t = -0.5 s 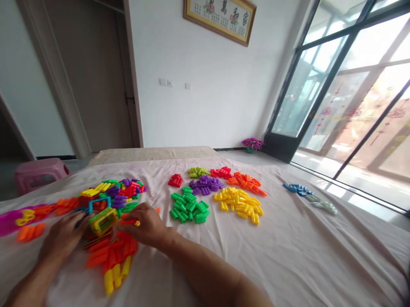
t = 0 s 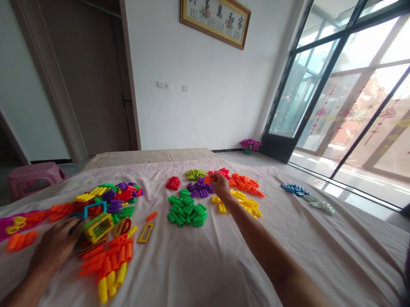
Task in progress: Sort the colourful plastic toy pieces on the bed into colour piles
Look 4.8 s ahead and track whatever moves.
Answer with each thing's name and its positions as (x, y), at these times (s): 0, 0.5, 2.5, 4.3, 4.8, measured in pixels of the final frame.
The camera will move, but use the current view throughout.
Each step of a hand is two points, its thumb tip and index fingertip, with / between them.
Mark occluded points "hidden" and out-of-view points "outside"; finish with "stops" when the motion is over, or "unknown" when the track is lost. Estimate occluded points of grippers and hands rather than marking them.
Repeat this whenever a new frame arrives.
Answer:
single orange peg: (151, 217) (151, 217) (151, 217) (173, 190) (233, 177)
orange peg block: (209, 180) (218, 177) hidden hidden hidden
left hand: (79, 228)/(87, 225) (81, 226)/(86, 224) (84, 221)/(83, 220) (81, 223)/(84, 223) unknown
right hand: (212, 182)/(209, 177) (221, 180)/(217, 175) (210, 183)/(206, 177) (174, 192)/(171, 190) (233, 181)/(236, 171)

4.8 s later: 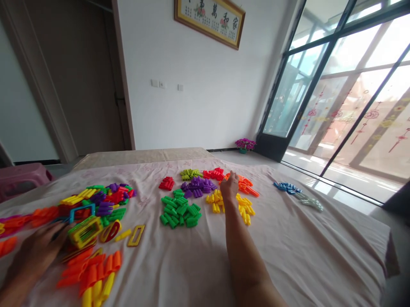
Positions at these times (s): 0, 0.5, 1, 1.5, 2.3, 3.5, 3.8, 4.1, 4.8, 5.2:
orange peg block: (113, 262) (113, 262) (117, 262) (197, 183) hidden hidden hidden hidden hidden hidden
single yellow peg: hidden hidden hidden hidden hidden (133, 245) (171, 199) (212, 189) (205, 217) (205, 217)
right hand: (227, 180)/(230, 170) (145, 219)/(135, 218) (118, 266)/(108, 261) (197, 186)/(196, 180) (138, 231)/(130, 229) (134, 246)/(123, 245) (173, 204)/(166, 201) (214, 192)/(210, 192) (125, 248)/(109, 246) (126, 243)/(122, 244)

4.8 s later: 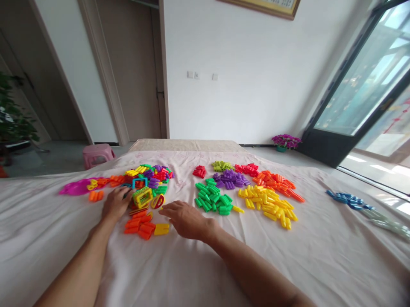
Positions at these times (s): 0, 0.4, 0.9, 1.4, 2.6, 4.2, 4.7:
yellow peg block: (161, 229) (161, 229) (161, 229) (161, 229) (243, 179) hidden hidden
orange peg block: (147, 230) (147, 230) (147, 230) (147, 230) (147, 230) (167, 213) (232, 172)
right hand: (170, 217)/(159, 212) (170, 213)/(166, 214) (230, 181)/(227, 184) (205, 195)/(200, 194) (245, 182)/(241, 179) (171, 216)/(162, 210) (235, 174)/(231, 171)

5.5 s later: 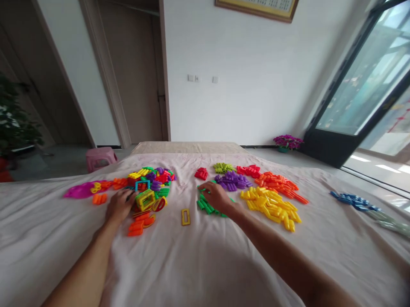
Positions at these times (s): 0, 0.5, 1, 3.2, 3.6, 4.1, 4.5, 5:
orange peg block: (135, 229) (135, 229) (158, 221) hidden (185, 217) (254, 216) (307, 216) (307, 216)
right hand: (206, 192)/(198, 189) (146, 228)/(145, 224) (166, 225)/(169, 222) unknown

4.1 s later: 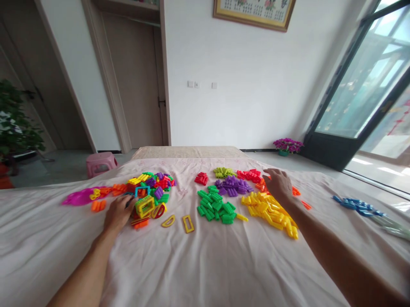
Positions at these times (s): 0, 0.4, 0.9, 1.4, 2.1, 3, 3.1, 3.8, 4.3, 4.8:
orange peg block: (255, 223) (309, 222) stops
orange three-peg block: (98, 206) (98, 206) (98, 206) (98, 206) (98, 206) (98, 206) (98, 206) (98, 206) (96, 203) (122, 194)
bunch of coloured magnetic frames: (145, 206) (145, 206) (148, 214) (137, 216) (141, 215) stops
left hand: (136, 199)/(134, 198) (139, 201)/(138, 200) (139, 202)/(141, 203) (117, 203)/(121, 205) (117, 206)/(119, 201) (121, 210)/(122, 204) (120, 210)/(122, 204) (113, 211)/(119, 204) (109, 206)/(108, 197) (123, 195)/(123, 195)
right hand: (262, 176)/(260, 172) (186, 218)/(179, 209) (177, 225)/(173, 221) (178, 225)/(171, 218) (172, 211)/(163, 206) (242, 204)/(239, 198) (240, 210)/(237, 203) (237, 207)/(227, 202) (181, 228)/(175, 226) (183, 226)/(176, 225)

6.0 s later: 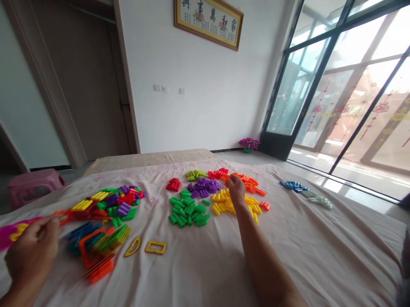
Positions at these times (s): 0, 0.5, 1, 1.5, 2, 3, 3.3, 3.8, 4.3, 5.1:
bunch of coloured magnetic frames: (99, 242) (99, 242) (99, 242) (106, 246) (105, 254) stops
green peg block: hidden hidden (129, 213) (129, 213) (129, 213) (171, 195) hidden hidden hidden hidden
purple peg block: hidden hidden (98, 216) (98, 216) (98, 216) (98, 216) (98, 216) (115, 218) (170, 188) hidden
right hand: (226, 179)/(225, 174) (184, 203)/(177, 201) (176, 220)/(165, 223) (166, 225)/(157, 226) (161, 227)/(153, 229) (174, 199)/(171, 190) (165, 202)/(160, 195) (130, 223)/(130, 215) (186, 189)/(186, 182) (134, 204)/(128, 192)

